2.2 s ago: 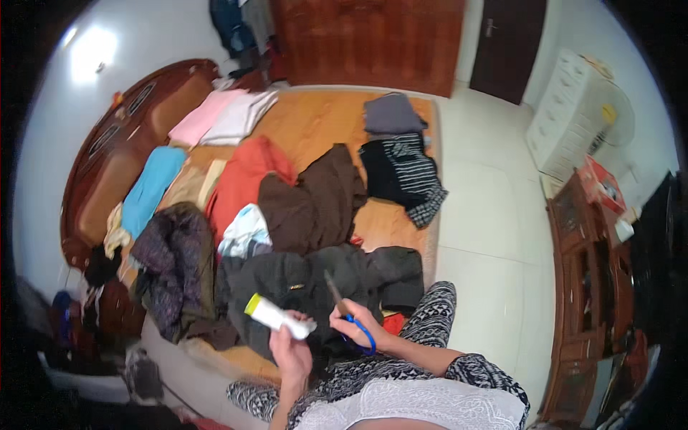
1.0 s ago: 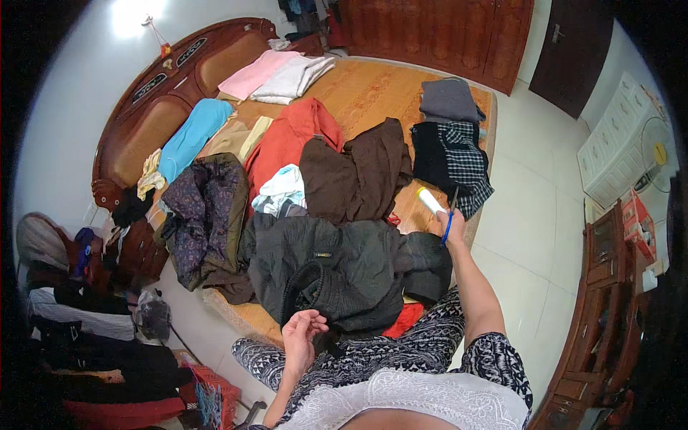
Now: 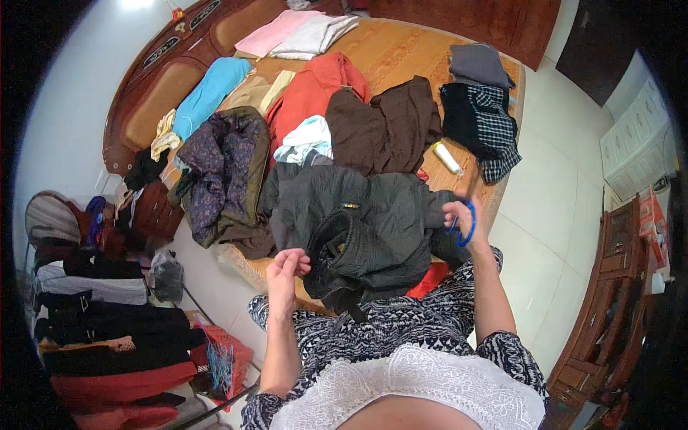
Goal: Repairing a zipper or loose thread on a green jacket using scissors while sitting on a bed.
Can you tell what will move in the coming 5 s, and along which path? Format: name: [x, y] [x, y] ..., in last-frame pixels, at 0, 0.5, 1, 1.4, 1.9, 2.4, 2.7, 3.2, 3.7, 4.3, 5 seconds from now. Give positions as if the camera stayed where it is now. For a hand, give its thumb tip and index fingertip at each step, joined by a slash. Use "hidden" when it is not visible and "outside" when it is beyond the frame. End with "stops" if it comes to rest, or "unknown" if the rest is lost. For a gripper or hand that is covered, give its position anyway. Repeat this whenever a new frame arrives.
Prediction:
blue-handled scissors: [464, 215] [431, 212] [431, 151] [416, 136] [414, 236] [406, 168] [408, 172] [370, 191] [398, 218] [394, 220] [406, 223]
dark green jacket: [365, 234] [356, 233] [350, 220] [352, 219] [354, 223] [334, 215] [335, 225] [328, 223] [339, 209] [348, 220] [347, 223]
left hand: [297, 252]/[305, 253] [343, 232]/[348, 235] [269, 139]/[283, 143] [274, 156]/[284, 154] [310, 280]/[328, 263] [281, 145]/[286, 153] [294, 145]/[303, 149] [275, 137]/[274, 141] [351, 222]/[334, 214] [363, 237]/[357, 240] [362, 246]/[359, 250]
right hand: [461, 201]/[458, 197] [424, 208]/[425, 205] [423, 130]/[425, 136] [402, 128]/[403, 136] [397, 238]/[414, 218] [387, 164]/[395, 158] [388, 173]/[400, 162] [357, 202]/[354, 189] [381, 215]/[375, 190] [376, 227]/[376, 208] [386, 223]/[380, 210]

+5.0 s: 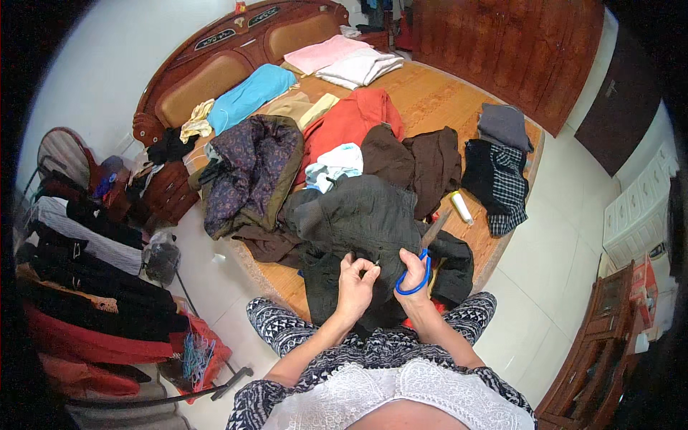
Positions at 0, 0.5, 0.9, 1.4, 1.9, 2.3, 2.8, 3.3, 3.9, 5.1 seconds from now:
blue-handled scissors: [423, 254] [426, 259] [451, 275] [400, 299] [403, 300] [409, 299] [400, 296] [402, 295] [401, 295] [410, 306]
dark green jacket: [368, 245] [369, 243] [366, 241] [356, 244] [356, 245] [358, 247] [352, 248] [353, 250] [349, 248] [358, 248]
left hand: [378, 268]/[374, 271] [391, 261]/[388, 262] [354, 252]/[352, 245] [351, 264]/[349, 260] [356, 269]/[350, 263] [360, 274]/[351, 266] [358, 282]/[336, 278] [357, 288]/[339, 282] [357, 287]/[346, 263] [364, 284]/[362, 270]
right hand: [406, 251]/[402, 238] [410, 255]/[406, 241] [442, 277]/[436, 263] [401, 300]/[394, 310] [407, 298]/[400, 312] [409, 299]/[407, 312] [401, 297]/[401, 308] [401, 295]/[403, 310] [401, 302]/[399, 306] [414, 298]/[411, 322]

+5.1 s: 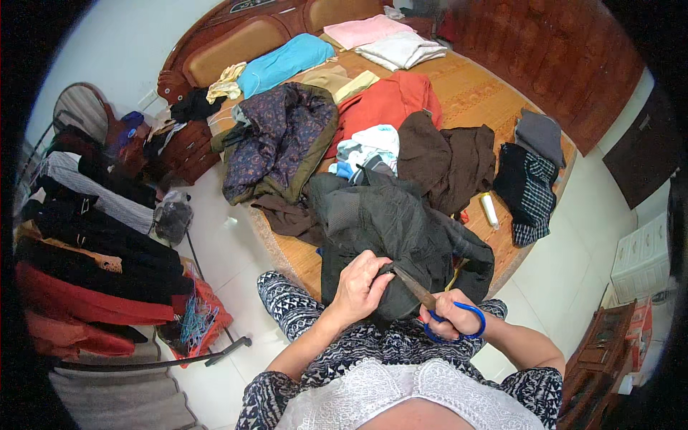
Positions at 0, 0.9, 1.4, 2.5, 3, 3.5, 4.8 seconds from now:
blue-handled scissors: [434, 305] [427, 289] [419, 281] [409, 281] [405, 280] [423, 289] [451, 278]
left hand: [391, 275]/[391, 261] [396, 253]/[394, 241] [397, 245]/[397, 231] [395, 245]/[392, 234] [396, 245]/[391, 236] [396, 259]/[394, 249] [395, 265]/[392, 247]
right hand: [441, 299]/[431, 322] [428, 289]/[418, 300] [424, 272]/[409, 291] [423, 262]/[399, 283] [414, 266]/[399, 285] [431, 271]/[416, 298] [436, 269]/[443, 271]

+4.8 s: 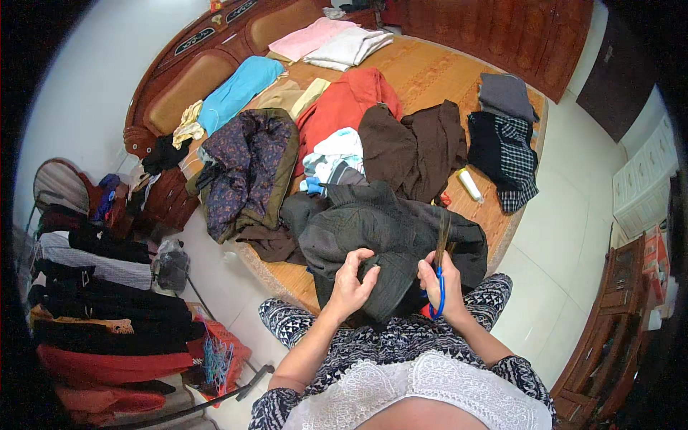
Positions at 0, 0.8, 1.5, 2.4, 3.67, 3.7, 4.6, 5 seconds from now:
blue-handled scissors: [440, 270] [433, 241] [419, 232] [450, 201] [432, 301] [432, 301] [431, 301] [425, 300]
dark green jacket: [378, 245] [387, 257] [370, 257] [381, 254] [399, 245] stops
left hand: [379, 270]/[372, 253] [381, 234]/[395, 197] [346, 211]/[353, 207] [369, 241]/[377, 235] [385, 244]/[391, 238] [385, 244]/[392, 238] [388, 246]/[394, 237] [391, 245]/[397, 238]
right hand: [421, 265]/[430, 264] [422, 248]/[407, 219] [403, 239]/[401, 222] [434, 188]/[439, 173] [425, 304]/[419, 311] [425, 304]/[420, 311] [422, 305]/[423, 312] [414, 303]/[434, 294]

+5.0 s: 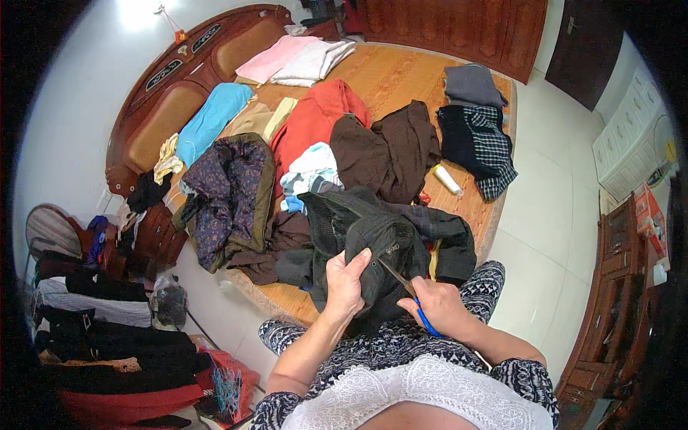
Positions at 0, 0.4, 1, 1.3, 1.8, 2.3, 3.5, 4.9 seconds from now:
blue-handled scissors: [415, 300] [417, 293] [425, 288] [421, 293] [421, 289] [417, 290] [417, 292] [396, 288]
left hand: [371, 251]/[377, 244] [371, 251]/[378, 242] [372, 251]/[378, 244] [369, 251]/[378, 242] [373, 252]/[380, 243] [366, 251]/[374, 237] [370, 253]/[364, 219] [358, 257]/[369, 247]
right hand: [404, 304]/[422, 293] [408, 299]/[428, 290] [414, 298]/[428, 294] [414, 297]/[418, 308] [410, 294]/[430, 284] [406, 299]/[426, 286] [410, 304]/[422, 293] [394, 286]/[393, 302]

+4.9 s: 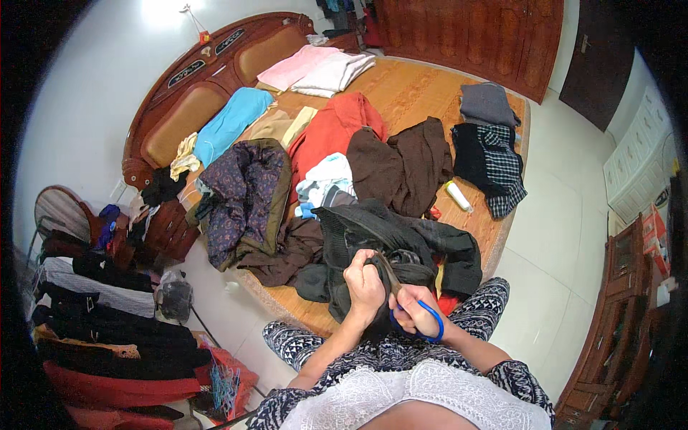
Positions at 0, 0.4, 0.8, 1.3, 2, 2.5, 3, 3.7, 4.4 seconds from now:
blue-handled scissors: [402, 296] [414, 294] [425, 299] [419, 295] [440, 298] [426, 290] [435, 274] [422, 264] [426, 254]
dark green jacket: [385, 256] [386, 255] [388, 259] [389, 256] [387, 259] [387, 259] [384, 263] [376, 262] [363, 268]
left hand: [368, 263]/[379, 255] [375, 267]/[379, 260] [383, 273]/[388, 265] [400, 276]/[392, 268] [401, 290]/[396, 281] [395, 273]/[393, 273] [393, 265]/[390, 263] [388, 255]/[378, 256] [388, 250]/[382, 251]
right hand: [400, 294]/[398, 310] [403, 295]/[410, 303] [412, 301]/[427, 300] [418, 292]/[423, 313] [429, 304]/[444, 304] [416, 282]/[430, 307] [422, 281]/[440, 275] [410, 257]/[427, 282] [418, 260]/[435, 245]

